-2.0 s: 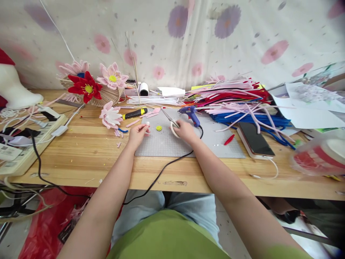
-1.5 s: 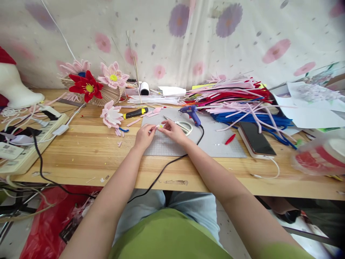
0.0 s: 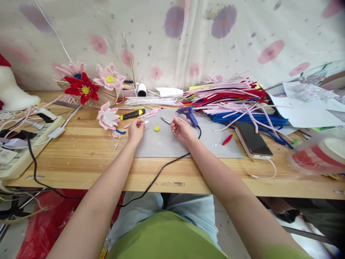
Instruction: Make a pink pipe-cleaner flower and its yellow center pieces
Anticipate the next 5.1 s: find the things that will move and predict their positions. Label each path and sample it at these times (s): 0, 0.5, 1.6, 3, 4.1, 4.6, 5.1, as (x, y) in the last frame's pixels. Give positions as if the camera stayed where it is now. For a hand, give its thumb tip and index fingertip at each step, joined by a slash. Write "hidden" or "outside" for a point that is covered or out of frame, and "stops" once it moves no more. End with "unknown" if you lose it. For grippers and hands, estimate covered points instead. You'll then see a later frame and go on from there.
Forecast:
small round yellow flower center: (157, 129) (157, 129) (156, 127) hidden (144, 120) stops
small white stick piece: (146, 122) (153, 121) stops
left hand: (145, 123)/(144, 122) (151, 122)/(153, 116) (155, 126)/(156, 122) (162, 134)/(156, 124) (144, 123)/(146, 114) (144, 117)/(142, 120) (144, 118)/(143, 119)
right hand: (173, 116)/(174, 122) (170, 119)/(173, 125) (174, 127)/(173, 124) (160, 131)/(162, 134) (168, 125)/(166, 126) (166, 125)/(164, 127) (166, 126)/(164, 128)

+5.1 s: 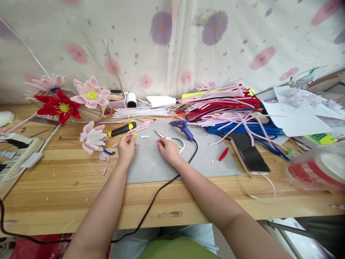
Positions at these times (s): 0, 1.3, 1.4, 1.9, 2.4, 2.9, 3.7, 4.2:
white-handled scissors: (170, 140) (166, 139) (167, 139) (171, 141) (211, 147) (201, 141) stops
left hand: (135, 136)/(134, 136) (135, 141)/(134, 140) (135, 142)/(133, 141) (131, 139)/(126, 138) (138, 141)/(137, 141) (134, 143)/(130, 134) (130, 140)/(130, 130) (130, 142)/(132, 132)
right hand: (159, 143)/(157, 144) (168, 145)/(170, 141) (169, 145)/(170, 140) (177, 146)/(176, 143) (216, 152)/(216, 151) (203, 142)/(205, 139) (174, 149)/(175, 151) (210, 119)/(210, 127)

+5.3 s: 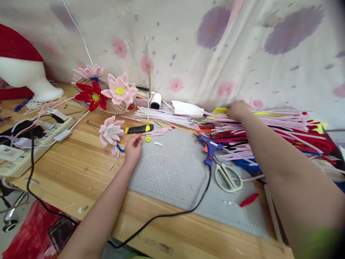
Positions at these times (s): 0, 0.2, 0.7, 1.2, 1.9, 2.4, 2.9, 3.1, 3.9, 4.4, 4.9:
white-handled scissors: (224, 173) (224, 173) (224, 173) (224, 173) (224, 173) (224, 173) (224, 173) (224, 173) (224, 173) (223, 169) (263, 202)
long yellow felt strip: (240, 106) (242, 105) (261, 95) (248, 110) (192, 145) (171, 151) (176, 150) (191, 144) (159, 162) (149, 158) (148, 147)
left hand: (141, 141)/(142, 135) (141, 141)/(142, 135) (140, 137)/(141, 134) (141, 137)/(139, 138) (159, 152)/(165, 155) (157, 153)/(162, 159) (145, 163)/(154, 149) (144, 163)/(153, 148) (164, 168)/(165, 153) (151, 139)/(147, 131) (146, 135)/(140, 113)

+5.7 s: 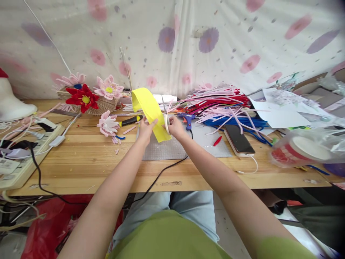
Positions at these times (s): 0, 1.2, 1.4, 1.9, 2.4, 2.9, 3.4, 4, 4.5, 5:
white-handled scissors: (167, 119) (169, 122) (177, 128) (177, 138) (176, 137) (192, 132) (172, 110) (176, 135) (165, 137) (167, 140)
long yellow felt strip: (151, 110) (141, 114) (135, 115) (132, 115) (132, 115) (137, 111) (158, 108) (152, 104) (159, 115) (161, 116)
left hand: (157, 118)/(150, 115) (156, 123)/(149, 121) (150, 122)/(145, 120) (145, 119)/(142, 117) (145, 121)/(142, 119) (146, 121)/(140, 116) (156, 127)/(154, 119) (147, 128)/(147, 126) (151, 130)/(150, 129) (150, 132)/(148, 134)
right hand: (162, 126)/(168, 122) (162, 129)/(170, 126) (177, 129)/(175, 132) (178, 132)/(175, 145) (181, 131)/(173, 147) (195, 135)/(192, 139) (161, 110)/(167, 111) (172, 140)/(179, 141) (161, 138)/(168, 144) (162, 136)/(167, 147)

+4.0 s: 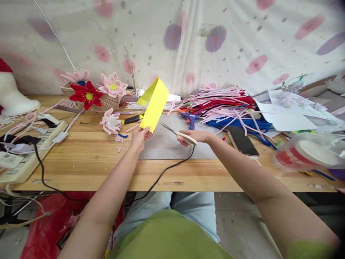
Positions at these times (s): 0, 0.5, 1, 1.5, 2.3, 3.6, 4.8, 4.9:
white-handled scissors: (180, 135) (169, 137) (170, 139) stops
long yellow felt strip: (156, 103) (163, 114) (164, 115) (164, 116) stops
left hand: (150, 127)/(151, 125) (154, 129)/(153, 128) (152, 131)/(151, 133) stops
right hand: (176, 140)/(182, 141) (164, 138)/(171, 144) (165, 136)/(170, 147) (165, 137)/(171, 149) (164, 138)/(172, 148) stops

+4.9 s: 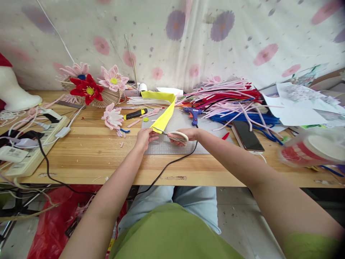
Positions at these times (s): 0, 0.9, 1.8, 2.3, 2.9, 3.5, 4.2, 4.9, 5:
white-handled scissors: (172, 136) (171, 136) (169, 134) (168, 125) (165, 128) (163, 135) stops
left hand: (153, 129)/(153, 129) (150, 129)/(150, 130) (150, 129)/(151, 129) (149, 128)/(148, 129) (149, 127)/(147, 129) (147, 127)/(146, 129) (147, 127)/(145, 129) stops
right hand: (166, 135)/(173, 142) (165, 136)/(172, 142) (162, 136)/(170, 141) (163, 132)/(168, 134) (161, 136)/(167, 131) (159, 142)/(166, 137) (160, 140)/(167, 137) (158, 139)/(166, 136) (159, 137)/(167, 135)

